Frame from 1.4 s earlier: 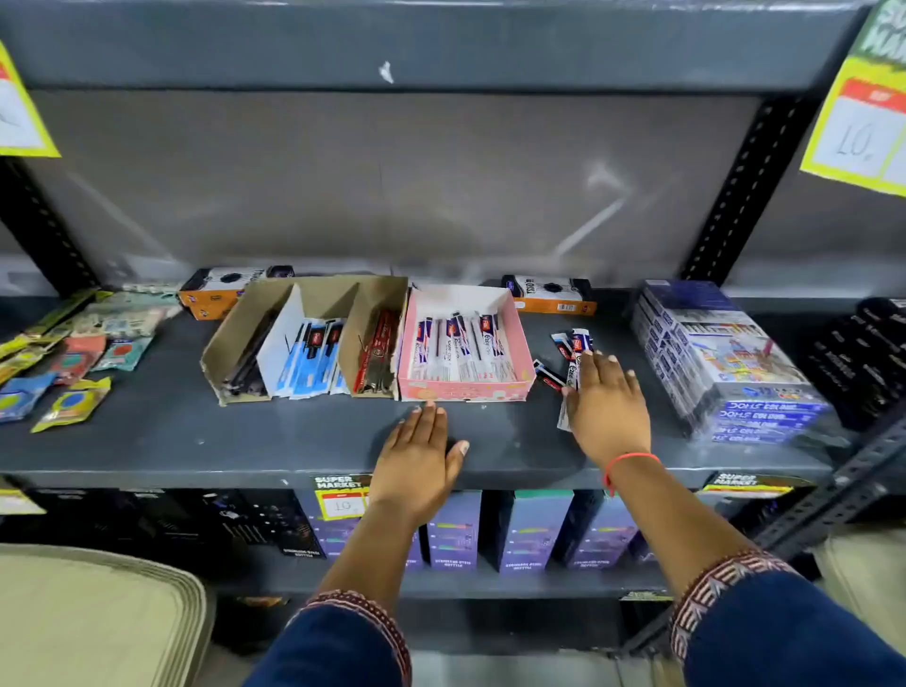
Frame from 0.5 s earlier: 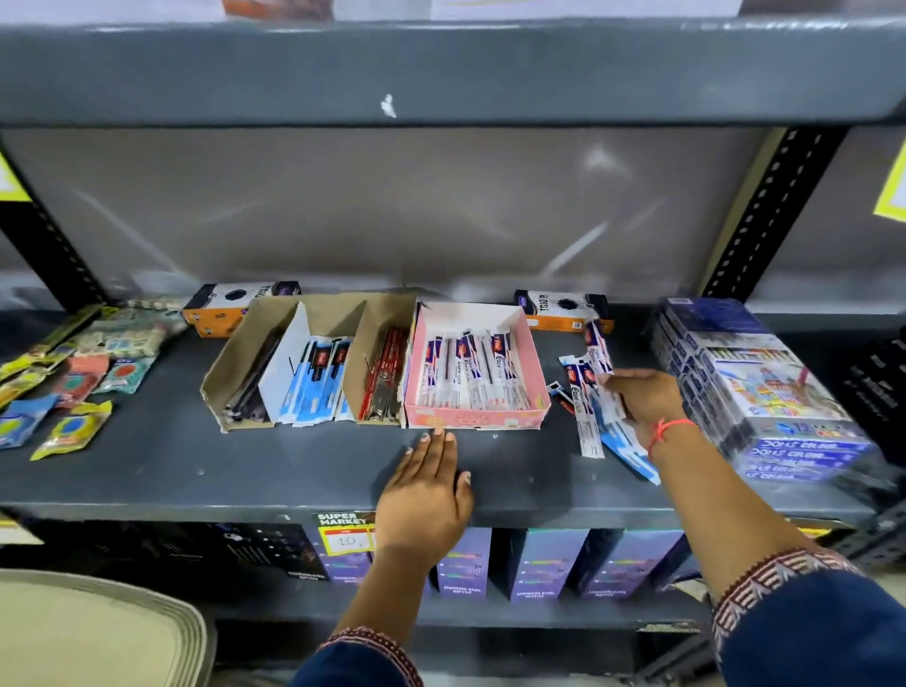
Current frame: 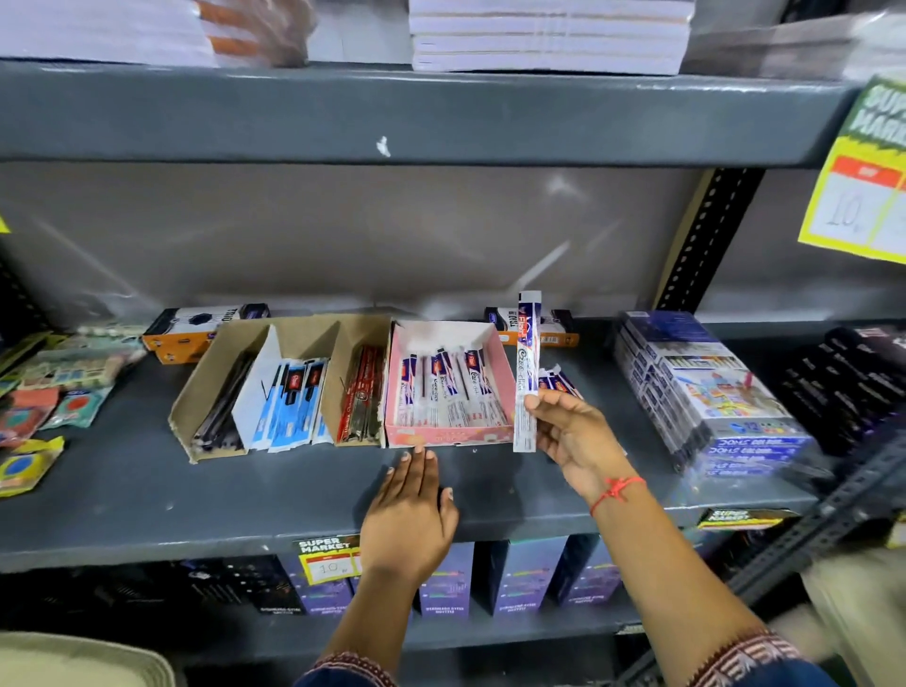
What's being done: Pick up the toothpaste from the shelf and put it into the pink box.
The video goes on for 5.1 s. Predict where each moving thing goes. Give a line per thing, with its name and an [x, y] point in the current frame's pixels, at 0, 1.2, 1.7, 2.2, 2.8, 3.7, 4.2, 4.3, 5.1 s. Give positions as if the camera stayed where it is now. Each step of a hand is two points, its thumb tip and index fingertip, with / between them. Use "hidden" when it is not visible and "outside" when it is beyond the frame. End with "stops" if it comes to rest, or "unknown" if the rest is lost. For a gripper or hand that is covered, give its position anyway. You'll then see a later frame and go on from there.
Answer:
white and purple toothpaste packet: [527, 371] [481, 384] [483, 385] [483, 385] hidden hidden hidden hidden hidden
white and purple toothpaste packet: hidden hidden [555, 417] [533, 371] [497, 364] [477, 377] [477, 385] stops
white and purple toothpaste packet: hidden [580, 401] [580, 401] [580, 401] [580, 401] [580, 401] [580, 401] [580, 401] [577, 377]
left hand: [448, 477]/[428, 434] [444, 499]/[430, 481] [442, 474]/[429, 485] [448, 493]/[430, 443] [438, 497]/[424, 483] stops
right hand: [521, 409]/[524, 402] [509, 371]/[500, 362] [553, 420]/[570, 412] [535, 393]/[538, 383] [494, 394]/[500, 385] [496, 365]/[490, 366] [505, 372]/[496, 368] [508, 365]/[498, 356] [576, 394]/[585, 396]

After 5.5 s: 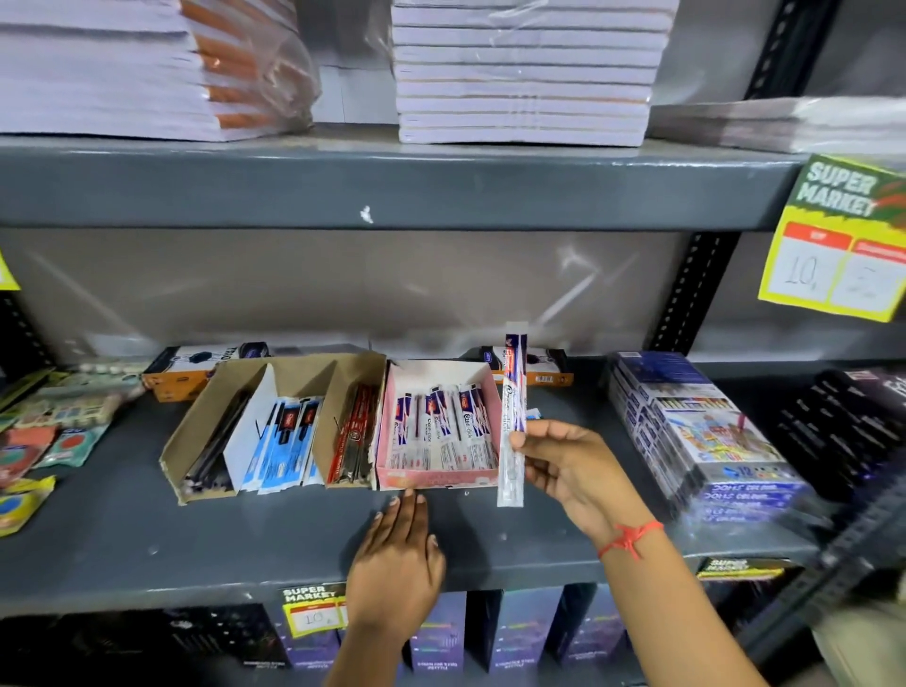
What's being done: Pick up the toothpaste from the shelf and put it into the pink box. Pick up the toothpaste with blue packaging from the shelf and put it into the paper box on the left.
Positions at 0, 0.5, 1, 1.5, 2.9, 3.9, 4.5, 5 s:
white and purple toothpaste packet: [512, 421] [493, 418] [452, 409] [465, 416] [476, 425] hidden hidden hidden
blue toothpaste packet: [558, 451] [558, 451] [558, 451] [558, 451] [573, 456] [488, 451] [504, 468] [459, 474]
left hand: [431, 545]/[417, 532] [430, 543]/[417, 529] [431, 549]/[421, 528] [432, 551]/[422, 524] [429, 549]/[418, 532] [434, 530]/[418, 489] [430, 530]/[419, 485] [404, 542]/[377, 497]
right hand: [502, 443]/[507, 433] [486, 445]/[489, 437] [461, 428]/[464, 413] [453, 432]/[457, 430] [574, 480]/[583, 481] [484, 494]/[495, 487] [499, 513]/[507, 506] [459, 516]/[470, 511]

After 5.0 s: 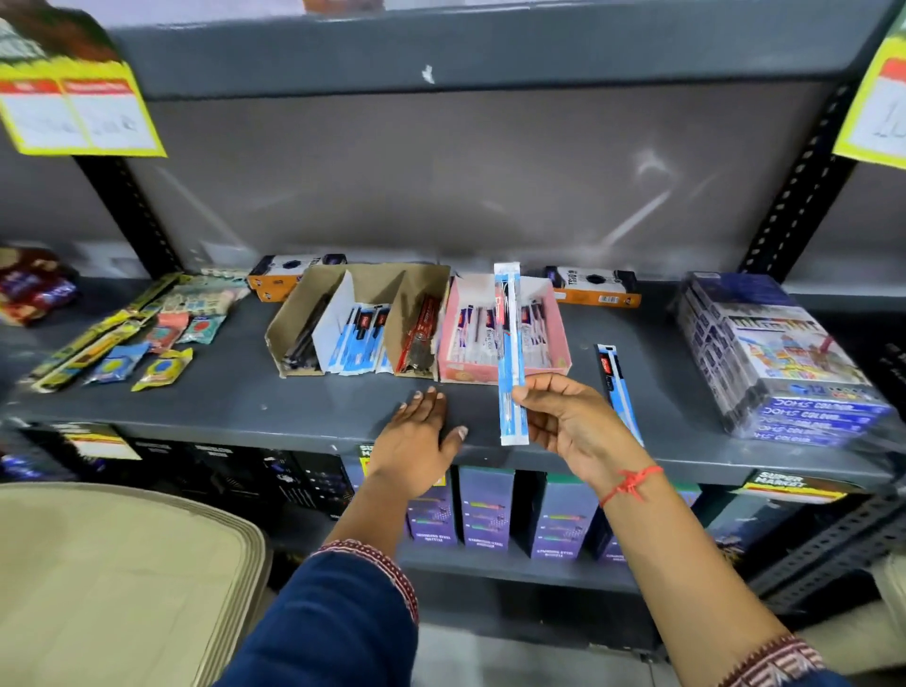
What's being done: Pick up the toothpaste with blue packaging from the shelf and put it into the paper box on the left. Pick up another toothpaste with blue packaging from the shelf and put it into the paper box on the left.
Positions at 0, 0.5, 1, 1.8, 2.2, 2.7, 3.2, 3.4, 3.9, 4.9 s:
blue toothpaste packet: [510, 354] [351, 366] [343, 350] [371, 324] [378, 325] [383, 334] [383, 334] [383, 334] [383, 334] hidden
blue toothpaste packet: [620, 395] [620, 395] [620, 395] [620, 395] [620, 395] [620, 395] [619, 386] [619, 381] [463, 319] [375, 345]
left hand: [459, 422]/[438, 385] [331, 401]/[319, 373] [311, 405]/[315, 404] [308, 407]/[317, 401] [308, 411]/[317, 402] [325, 393]/[312, 366] [388, 391]/[368, 365] [392, 392]/[371, 366] [395, 395]/[372, 367] [371, 397]/[359, 376]
right hand: [508, 394]/[517, 387] [358, 394]/[361, 380] [368, 370]/[358, 366] [360, 345]/[365, 344] [364, 351]/[371, 344] [526, 398]/[526, 378] [627, 391]/[633, 393] [624, 387]/[630, 390] [447, 338]/[458, 321] [377, 358]/[378, 330]

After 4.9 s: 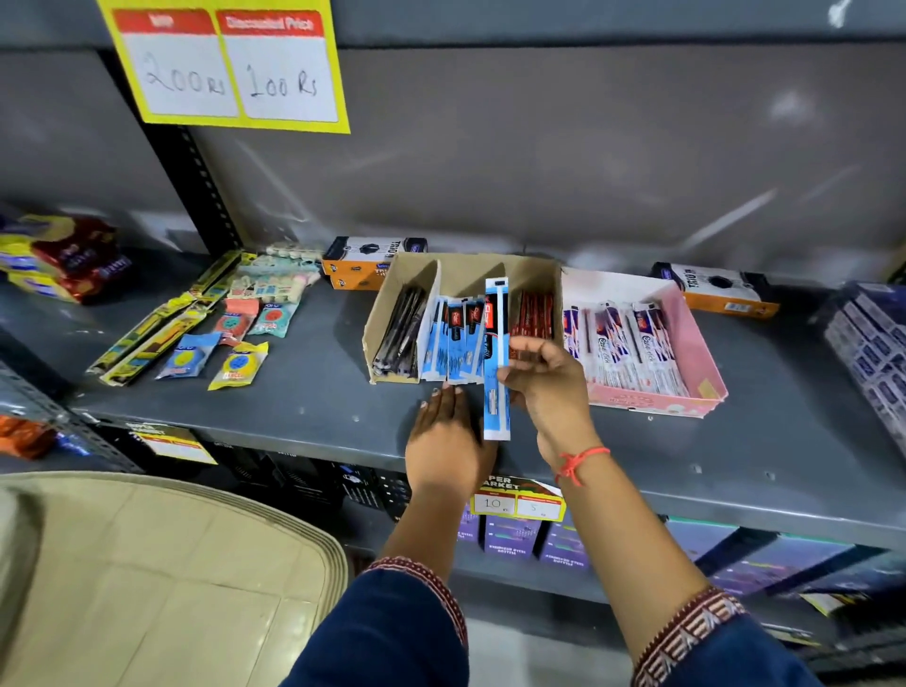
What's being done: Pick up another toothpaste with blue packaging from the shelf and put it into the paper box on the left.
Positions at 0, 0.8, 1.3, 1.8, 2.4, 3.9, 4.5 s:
blue toothpaste packet: [495, 360] [456, 328] [454, 339] stops
left hand: [489, 420]/[459, 386] [479, 428]/[459, 418] [482, 426]/[464, 416] [486, 414]/[455, 372] stops
right hand: [501, 377]/[501, 343] [468, 318]/[466, 319] [469, 309]/[460, 308] [598, 351]/[601, 353] [607, 350]/[605, 344] [664, 348]/[664, 314] [670, 344]/[663, 328]

